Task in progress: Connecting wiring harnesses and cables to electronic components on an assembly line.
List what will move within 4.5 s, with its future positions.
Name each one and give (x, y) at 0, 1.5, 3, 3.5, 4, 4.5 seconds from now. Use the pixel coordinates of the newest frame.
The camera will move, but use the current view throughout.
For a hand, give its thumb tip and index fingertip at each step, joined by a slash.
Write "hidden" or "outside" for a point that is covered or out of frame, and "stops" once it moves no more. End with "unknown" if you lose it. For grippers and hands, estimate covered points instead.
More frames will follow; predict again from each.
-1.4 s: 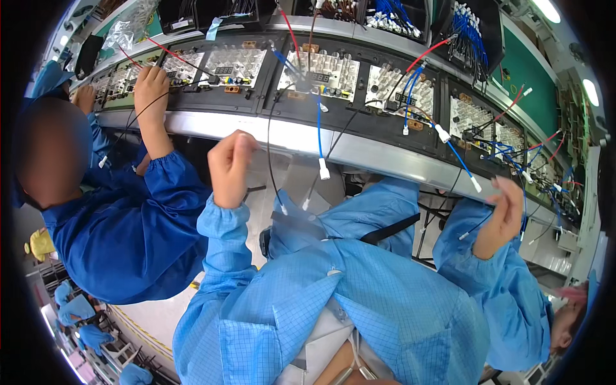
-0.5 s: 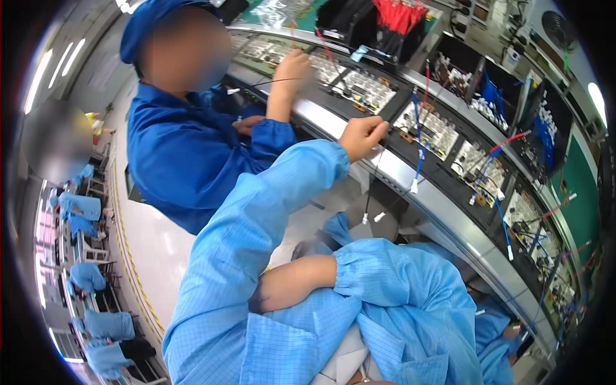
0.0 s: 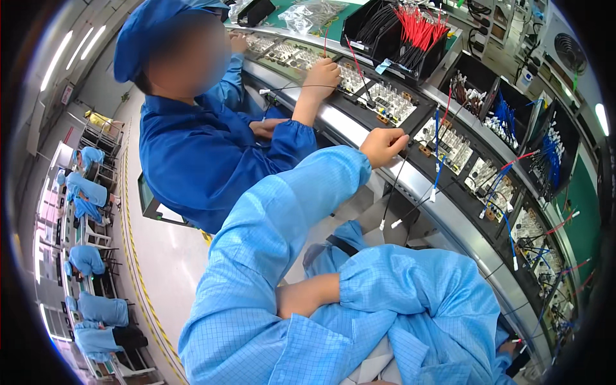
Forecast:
left hand: (406, 138)/(399, 147) (399, 124)/(392, 133) (393, 122)/(386, 132) (402, 126)/(395, 135) (406, 130)/(399, 138) (406, 134)/(398, 141)
right hand: (274, 327)/(258, 321) (266, 310)/(254, 309) (261, 311)/(250, 312) (258, 312)/(243, 307) (265, 312)/(242, 295) (284, 290)/(267, 268)

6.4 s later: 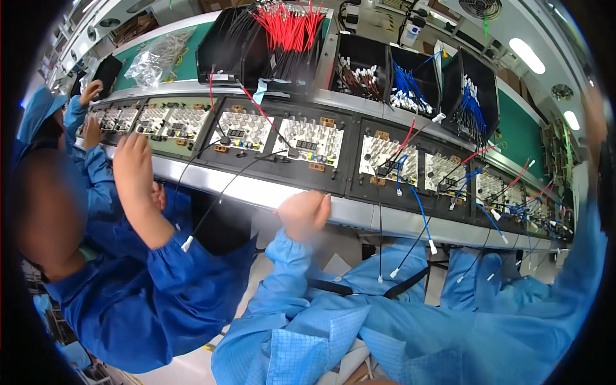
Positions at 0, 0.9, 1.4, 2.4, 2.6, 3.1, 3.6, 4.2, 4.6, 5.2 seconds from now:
brown wire with white connector: hidden hidden (392, 53) (261, 266) (258, 229) (347, 120) (336, 110) (338, 114) (333, 108) (326, 124)
brown wire with white connector: hidden hidden (392, 53) (252, 275) (264, 247) (277, 269) (244, 254) (242, 249) (221, 220) (213, 164)
left hand: (324, 195)/(316, 206) (325, 205)/(319, 213) (322, 200)/(314, 208) (329, 249)/(323, 197) (295, 224)/(308, 190) (291, 223)/(291, 213) (258, 212)/(255, 203) (253, 209)/(249, 201) (231, 184)/(233, 176) (242, 144)/(242, 138)

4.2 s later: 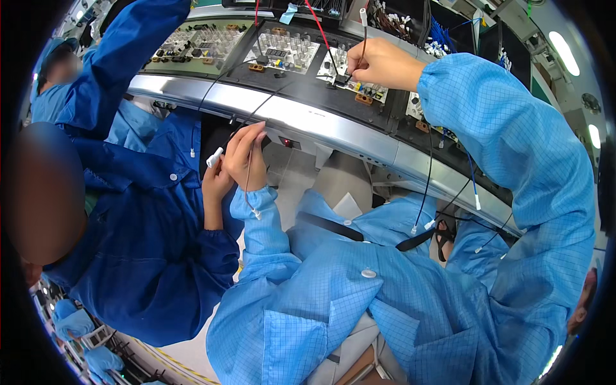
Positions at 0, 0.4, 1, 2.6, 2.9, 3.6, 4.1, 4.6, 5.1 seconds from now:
brown wire with white connector: (364, 43) (359, 37) (351, 52) (364, 71) stops
brown wire with white connector: (248, 173) (230, 142) (226, 87) (234, 63) (242, 60) (237, 60) (238, 65) stops
blue two-branch wire harness: hidden hidden hidden hidden hidden hidden (431, 27) outside (454, 64)
blue two-branch wire harness: hidden hidden hidden hidden hidden hidden (431, 27) outside (462, 75)
left hand: (264, 132)/(261, 123) (244, 105)/(246, 97) (259, 67)/(260, 61) (260, 61)/(264, 56) (270, 55)/(273, 49) (258, 72)/(252, 59) (274, 108)/(279, 97) (273, 110)/(281, 102) (290, 155)/(298, 152)
right hand: (358, 73)/(360, 70) (354, 73)/(355, 72) (353, 83)/(355, 80) outside unknown

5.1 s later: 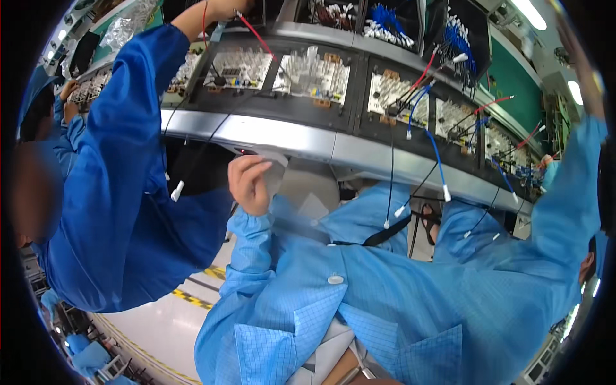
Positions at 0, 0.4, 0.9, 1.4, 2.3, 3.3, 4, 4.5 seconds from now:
blue two-branch wire harness: (416, 56) (375, 248) (338, 231) (113, 242) (208, 87) (237, 77) (240, 73) (240, 72)
blue two-branch wire harness: (426, 58) (378, 251) (359, 238) (561, 219) (557, 245) stops
left hand: (259, 166)/(266, 163) (358, 199)/(374, 188) (362, 228)/(374, 220) (92, 213)/(88, 192) (220, 85)/(217, 82) (234, 81)/(237, 77) (238, 74)/(242, 70) (240, 74)/(243, 69)

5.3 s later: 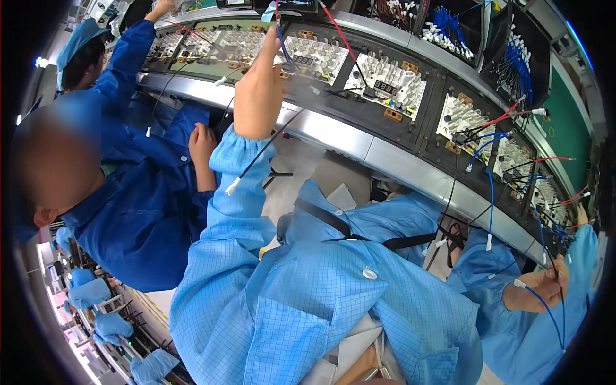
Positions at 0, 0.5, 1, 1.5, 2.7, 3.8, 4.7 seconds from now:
blue two-branch wire harness: (284, 48) (317, 54) stops
blue two-branch wire harness: (558, 323) (448, 50) (433, 69) (440, 69) (415, 61) (425, 74) (425, 74)
single blue wire with white connector: hidden hidden hidden hidden hidden (507, 49) (542, 53)
single blue wire with white connector: hidden hidden hidden hidden hidden (507, 49) (542, 53)
left hand: (277, 69)/(277, 32) (305, 97)/(310, 89) (327, 106)/(334, 99) (324, 112)/(333, 103) (318, 108)/(326, 99) (307, 107)/(315, 100) (310, 97)/(319, 93)
right hand: (558, 287)/(562, 273) (454, 90)/(445, 90) (418, 89)/(413, 91) (418, 91)/(412, 92) (419, 81)/(416, 80) (497, 55)/(508, 66) (547, 65)/(551, 63)

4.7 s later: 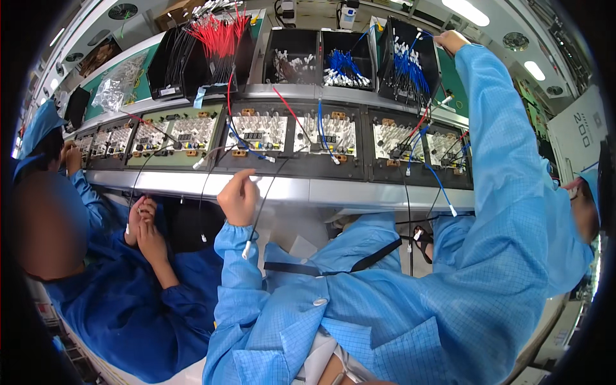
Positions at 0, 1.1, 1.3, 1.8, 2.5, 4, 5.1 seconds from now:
single blue wire with white connector: (424, 37) (334, 204) (332, 228) (190, 298) (196, 299) (242, 245) (208, 230)
single blue wire with white connector: (424, 37) (347, 230) (346, 245) (364, 249) (413, 266) (392, 123) (380, 135)
left hand: (244, 177)/(250, 171) (356, 271)/(356, 263) (347, 282)/(349, 282) (236, 291)/(252, 283) (216, 254)/(222, 245) (295, 220)/(302, 217) (226, 185)/(226, 178)
right hand: (431, 44)/(435, 39) (349, 244)/(351, 239) (345, 267)/(351, 262) (355, 281)/(358, 280) (366, 279)/(365, 278) (356, 133)/(354, 134) (343, 147)/(345, 150)

